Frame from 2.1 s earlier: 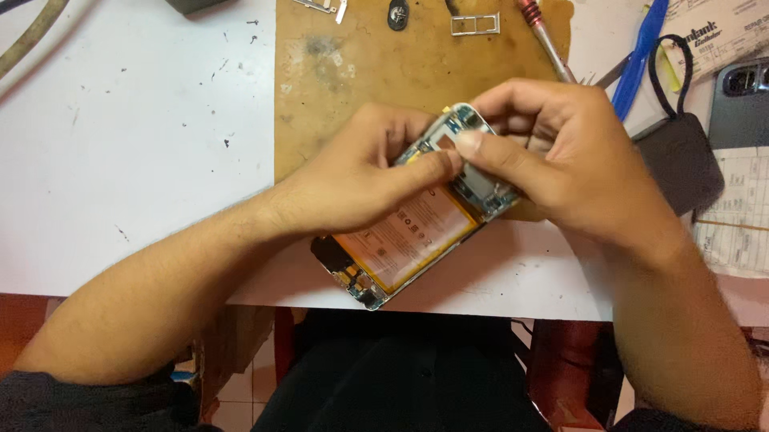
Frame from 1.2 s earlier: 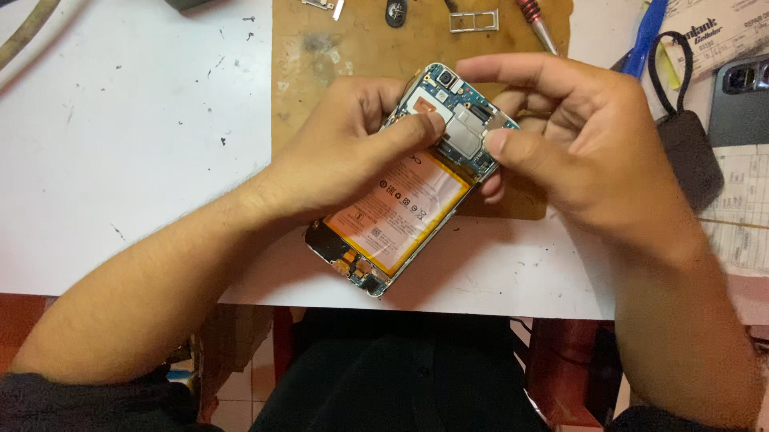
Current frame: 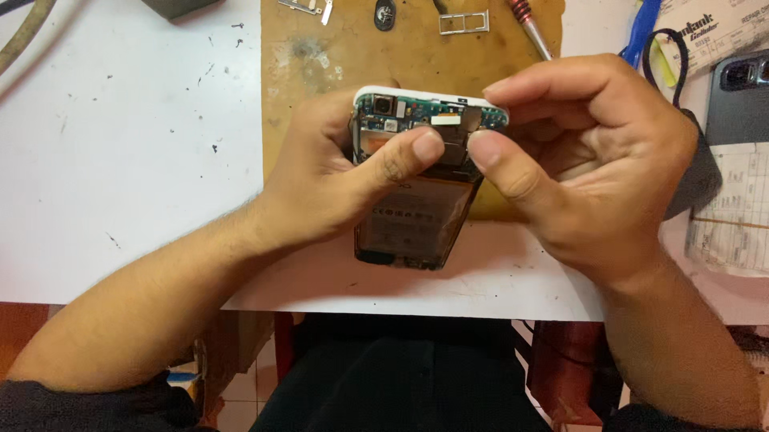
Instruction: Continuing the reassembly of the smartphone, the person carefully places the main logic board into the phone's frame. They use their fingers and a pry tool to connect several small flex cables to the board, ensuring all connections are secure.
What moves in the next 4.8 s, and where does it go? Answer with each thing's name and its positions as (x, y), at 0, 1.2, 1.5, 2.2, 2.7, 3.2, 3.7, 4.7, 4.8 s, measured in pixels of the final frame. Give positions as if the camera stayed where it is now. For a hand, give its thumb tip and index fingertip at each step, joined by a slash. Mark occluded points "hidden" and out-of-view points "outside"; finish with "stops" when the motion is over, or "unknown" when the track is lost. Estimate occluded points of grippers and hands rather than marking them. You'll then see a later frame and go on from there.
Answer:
open smartphone frame with yellow-edged battery: (417, 187) (424, 179) (416, 180) (404, 199) (399, 200) (395, 181) (385, 171) (359, 163) (369, 167)
blue-green logic board with metal shields: (429, 130) (431, 122) (426, 121) (418, 133) (415, 132) (414, 117) (519, 27) (483, 62) (476, 63)
left hand: (434, 139)/(420, 143) (368, 73)/(411, 136) (358, 68)/(448, 99) (394, 88)/(452, 107) (384, 74)/(454, 113) (348, 61)/(451, 75) (418, 70)/(439, 103) (365, 60)/(371, 44) (366, 54)/(368, 38)
right hand: (477, 130)/(509, 92) (457, 111)/(497, 90) (454, 113)/(492, 90) (454, 87)/(454, 81) (459, 106)/(440, 91) (453, 134)/(458, 111) (553, 29)/outside (523, 62)/(529, 17) (518, 62)/(522, 25)

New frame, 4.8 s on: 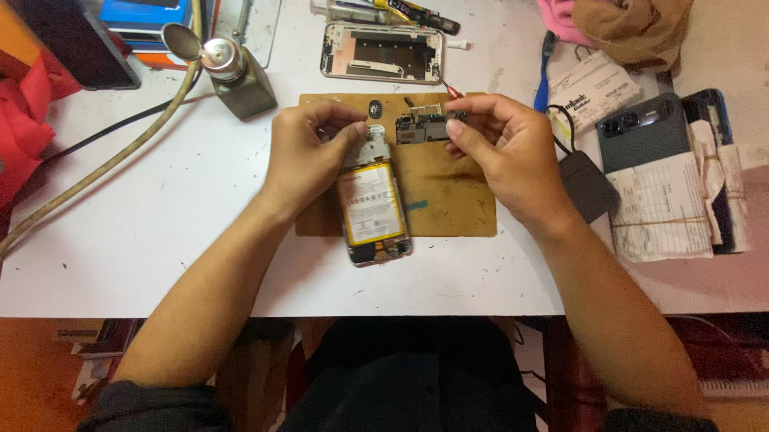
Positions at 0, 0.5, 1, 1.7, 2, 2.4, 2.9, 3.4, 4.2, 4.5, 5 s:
open smartphone frame with yellow-edged battery: (369, 194) (392, 190) stops
blue-green logic board with metal shields: (427, 126) (432, 116) (418, 127) (405, 130) (401, 133) (402, 135) (414, 126) (411, 127) (410, 130) (412, 140) (409, 159)
left hand: (365, 128)/(366, 119) (370, 137)/(379, 111) (392, 152)/(394, 115) (374, 135)/(377, 140) (365, 140)/(378, 144) (363, 146)/(371, 157) (364, 143)/(373, 109) (381, 156)/(374, 111) (389, 177)/(389, 104) (380, 169)/(385, 125) (394, 180)/(403, 117)
right hand: (448, 123)/(449, 106) (461, 109)/(457, 94) (446, 122)/(442, 106) (426, 147)/(429, 125) (435, 143)/(434, 138) (437, 149)/(434, 144) (456, 152)/(455, 143) (453, 150)/(452, 141) (452, 147)/(447, 142) (456, 143)/(449, 141) (435, 149)/(429, 140)

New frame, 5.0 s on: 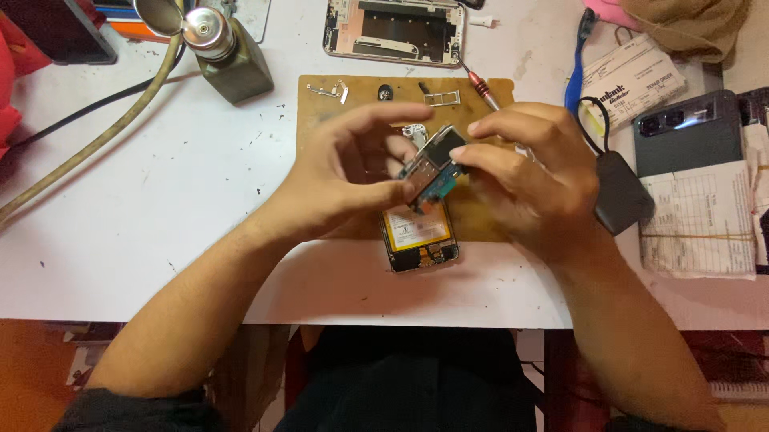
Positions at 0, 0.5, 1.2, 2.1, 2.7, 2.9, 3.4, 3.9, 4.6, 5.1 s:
blue-green logic board with metal shields: (433, 169) (430, 153) (439, 167) (442, 190) (453, 185) (450, 184) (451, 183) (450, 183) (445, 193) (441, 194)
left hand: (413, 192)/(425, 116) (418, 164)/(413, 127) (403, 151)/(400, 163) (423, 178)/(415, 191) (426, 181)/(438, 169) (422, 181)/(435, 171) (424, 185)/(441, 171) (423, 184)/(440, 170) (412, 169)/(417, 173) (414, 169)/(417, 175)
right hand: (466, 161)/(459, 149) (440, 193)/(446, 114) (463, 168)/(462, 110) (440, 172)/(438, 153) (451, 164)/(448, 156) (451, 160)/(449, 156) (447, 163)/(447, 156) (444, 162)/(447, 158) (478, 152)/(435, 158) (468, 159)/(434, 159)

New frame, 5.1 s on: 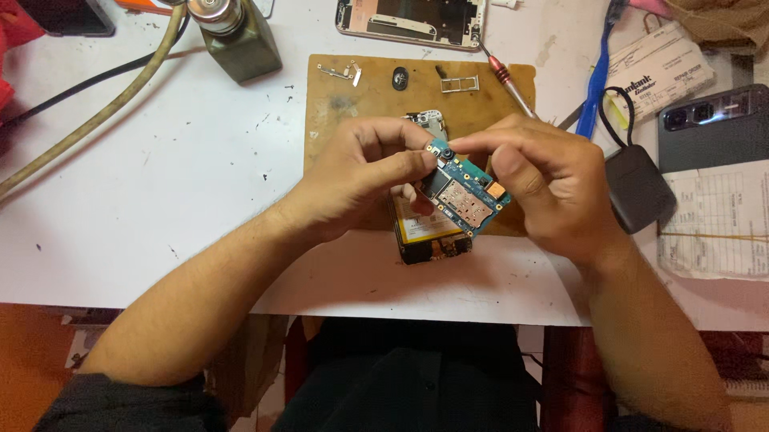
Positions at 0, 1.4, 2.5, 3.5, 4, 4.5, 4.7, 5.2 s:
blue-green logic board with metal shields: (463, 187) (451, 144) (445, 155) (461, 133) (467, 127) stops
left hand: (434, 159)/(437, 166) (423, 130)/(415, 132) (418, 127)/(413, 142) (412, 121)/(427, 125) (428, 167)/(433, 91) (428, 167)/(428, 83) (427, 168)/(431, 85) (433, 170)/(434, 92)
right hand: (498, 150)/(457, 149) (476, 148)/(484, 111) (491, 141)/(492, 126) (497, 140)/(498, 124) (497, 150)/(521, 122) (532, 142)/(541, 101) (509, 147)/(522, 101) (512, 148)/(537, 68)

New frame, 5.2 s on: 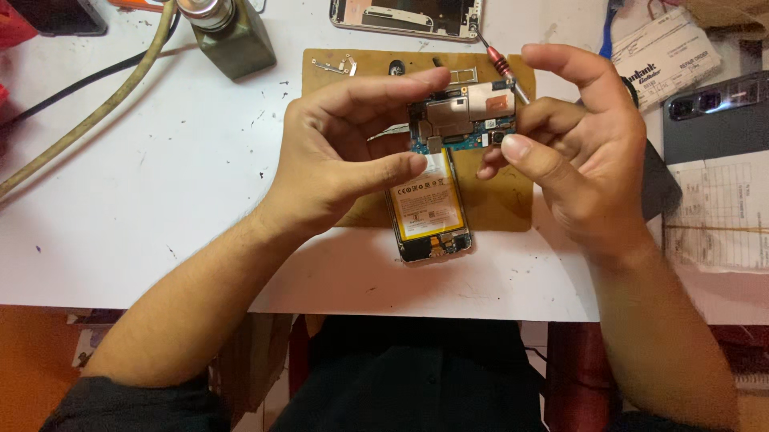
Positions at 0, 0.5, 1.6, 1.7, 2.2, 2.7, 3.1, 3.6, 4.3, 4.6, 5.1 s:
open smartphone frame with yellow-edged battery: (424, 188) (424, 188) (424, 188) (424, 188) (424, 188) (420, 189) (424, 207) (425, 213) (441, 202) stops
blue-green logic board with metal shields: (463, 116) (464, 129) (455, 137) (455, 138) (457, 163) (504, 85) (465, 110) (432, 132) (441, 125) stops
left hand: (426, 167)/(426, 86) (413, 124)/(430, 122) (406, 125)/(417, 125) (407, 124)/(418, 124) (427, 149)/(441, 152) (380, 134)/(392, 125) (411, 158)/(412, 153) (397, 153)/(393, 163) (411, 164)/(402, 161) (398, 161)/(400, 159) (428, 199)/(430, 154)
right hand: (509, 142)/(535, 59) (508, 131)/(502, 105) (506, 122)/(494, 102) (509, 123)/(495, 102) (444, 201)/(456, 121) (490, 121)/(496, 62) (462, 144)/(458, 96) (438, 173)/(431, 119) (434, 155)/(434, 98) (435, 154)/(431, 97) (436, 151)/(439, 99)

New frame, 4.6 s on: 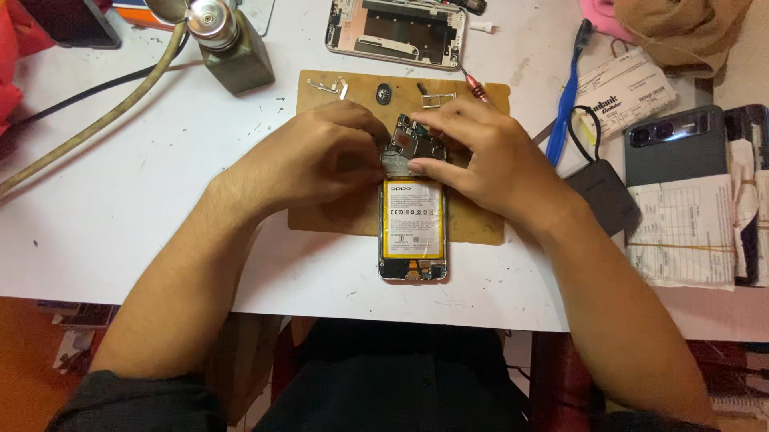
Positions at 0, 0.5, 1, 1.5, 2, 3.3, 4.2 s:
blue-green logic board with metal shields: (417, 140) (420, 138) (416, 138) (413, 151) (411, 159) stops
left hand: (379, 171)/(382, 170) (408, 209)/(410, 168) (383, 177)/(395, 172) (380, 180)/(384, 165) (377, 179)/(392, 149) (378, 198)/(373, 154) (378, 194)/(382, 149)
right hand: (414, 167)/(412, 117) (415, 165)/(418, 118) (413, 164)/(413, 114) (427, 157)/(406, 122) (435, 157)/(421, 138) (442, 146)/(422, 133) (434, 149)/(425, 139)

